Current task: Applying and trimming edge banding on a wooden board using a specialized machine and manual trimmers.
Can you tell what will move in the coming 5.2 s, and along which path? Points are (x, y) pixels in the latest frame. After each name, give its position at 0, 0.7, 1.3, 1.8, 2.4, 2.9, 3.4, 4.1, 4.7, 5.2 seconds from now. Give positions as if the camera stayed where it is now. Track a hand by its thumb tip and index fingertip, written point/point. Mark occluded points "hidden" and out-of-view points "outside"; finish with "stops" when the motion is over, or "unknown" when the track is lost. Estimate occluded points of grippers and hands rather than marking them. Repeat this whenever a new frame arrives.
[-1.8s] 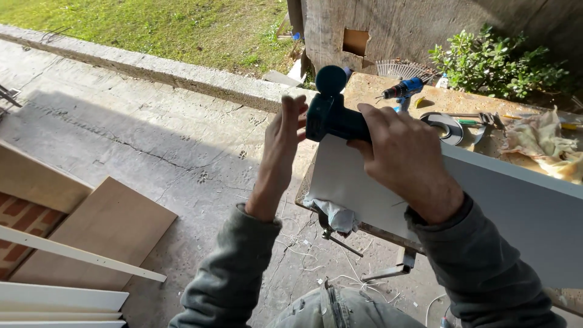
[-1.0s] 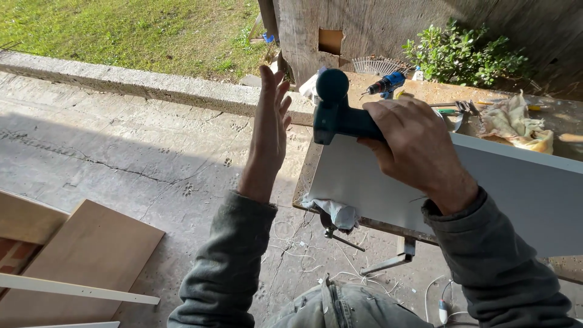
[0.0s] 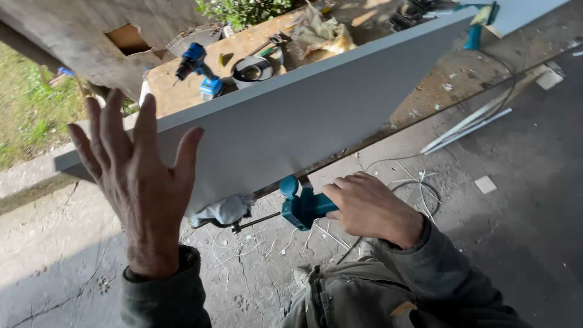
teal edge banding end cutter: (304, 206) (469, 99) (437, 71) (398, 37) (403, 10) stops
silver utility knife: hidden (301, 91) (301, 91) (301, 91) (284, 93) (297, 58) outside outside outside outside
left hand: (193, 132)/(138, 105) (410, 47)/(396, 37) (442, 19)/(430, 10) outside (432, 1)/outside (443, 13)/(408, 4) (437, 25)/(410, 3) outside outside (469, 5)/outside
right hand: (332, 216)/(333, 198) (449, 139)/(458, 131) (432, 113)/(439, 108) (397, 73)/(402, 62) (300, 88)/(297, 84) (310, 54)/(306, 59) outside outside outside outside

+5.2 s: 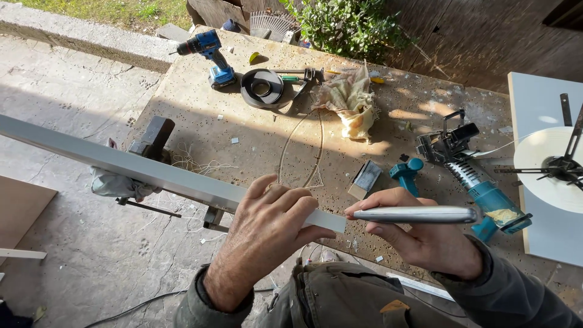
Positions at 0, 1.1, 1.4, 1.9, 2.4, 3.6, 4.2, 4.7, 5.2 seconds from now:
silver utility knife: (414, 215) (386, 194) (382, 193) (396, 206) (416, 215) (343, 184) (341, 186) (288, 168) (224, 142)
left hand: (332, 243)/(313, 205) (337, 237)/(311, 214) (336, 237)/(310, 213) (335, 236)/(310, 212) (337, 236)/(311, 212) (331, 238)/(305, 210) (310, 235)/(281, 210) (290, 227)/(268, 201) (240, 212)/(212, 185)
right hand: (369, 229)/(361, 208) (360, 225)/(354, 210) (357, 225)/(351, 212) (367, 224)/(362, 211) (374, 226)/(372, 209) (332, 217)/(330, 200) (329, 220)/(320, 204) (287, 208)/(282, 191) (232, 184)/(230, 170)

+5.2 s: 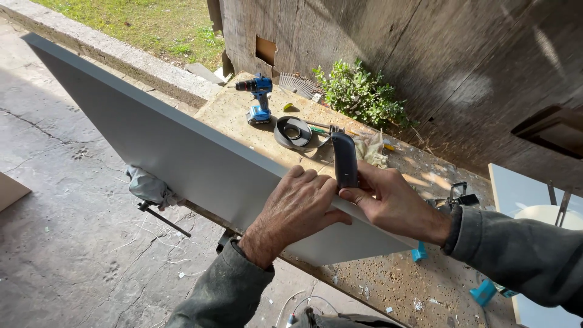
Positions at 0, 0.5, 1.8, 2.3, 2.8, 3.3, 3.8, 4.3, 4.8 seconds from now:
silver utility knife: (344, 161) (303, 130) (168, 72) (126, 50) (97, 24) (81, 12) outside outside outside
left hand: (347, 222)/(327, 194) (304, 195)/(285, 166) (177, 141)/(158, 113) (135, 117)/(126, 91) (111, 90)/(105, 64) (99, 76)/(95, 57) (77, 67)/(70, 42) (76, 85)/(71, 52) (142, 125)/(142, 117)
right hand: (345, 196)/(343, 185) (301, 166)/(299, 157) (170, 109)/(168, 101) (131, 86)/(135, 84) (105, 61)/(108, 56) (88, 48)/(94, 46) (60, 34)/(66, 32) outside (101, 25)/(106, 4)

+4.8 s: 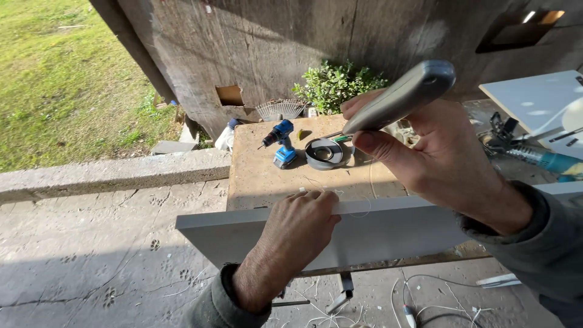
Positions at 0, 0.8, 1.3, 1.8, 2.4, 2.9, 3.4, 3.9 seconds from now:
silver utility knife: (397, 99) outside outside outside outside (571, 174) (567, 176) outside
left hand: (339, 221)/(328, 214) (531, 201)/(521, 198) (554, 206)/(535, 184) (556, 203)/(540, 193) (578, 198)/(575, 188) outside/(579, 189) (579, 203)/(573, 187) (577, 204)/(552, 188)
right hand: (360, 146)/(352, 122) outside outside outside outside/(571, 182) (562, 185)/(543, 182) (561, 189)/(543, 186) (582, 201)/(570, 192)

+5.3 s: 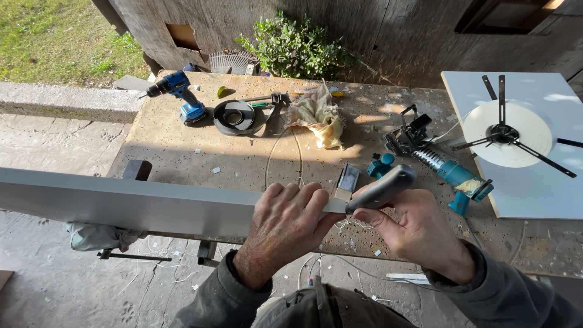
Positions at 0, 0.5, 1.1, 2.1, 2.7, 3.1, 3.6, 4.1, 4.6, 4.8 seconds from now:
silver utility knife: (381, 190) (403, 203) (372, 193) (327, 185) (283, 176) (196, 168) (76, 158) outside outside outside
left hand: (342, 217)/(318, 202) (342, 218)/(319, 202) (341, 218)/(319, 203) (327, 220)/(306, 209) (272, 211)/(259, 205) (200, 205)/(185, 200) (95, 200)/(81, 190) (6, 194)/outside outside outside
right hand: (359, 218)/(358, 207) (368, 220)/(365, 204) (353, 218)/(355, 207) (323, 217)/(324, 199) (277, 214)/(281, 194) (188, 205)/(197, 187) (72, 197)/(84, 174) outside outside outside

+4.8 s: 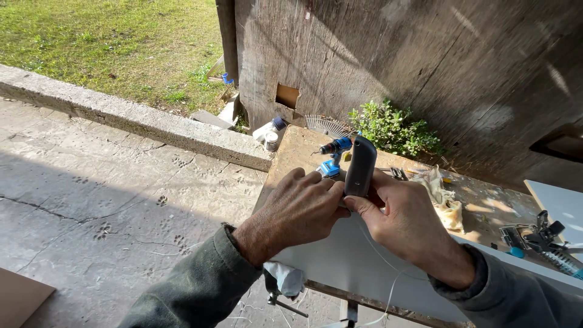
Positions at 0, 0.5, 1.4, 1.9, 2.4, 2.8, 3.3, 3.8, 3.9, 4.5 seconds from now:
silver utility knife: (360, 167) (313, 121) outside outside outside outside outside outside outside outside
left hand: (344, 214)/(333, 198) (248, 170)/(252, 144) (426, 259)/(405, 250) (581, 317)/(552, 300) outside outside outside outside outside outside
right hand: (348, 203)/(351, 187) (306, 161)/(315, 154) outside outside outside outside outside outside outside outside

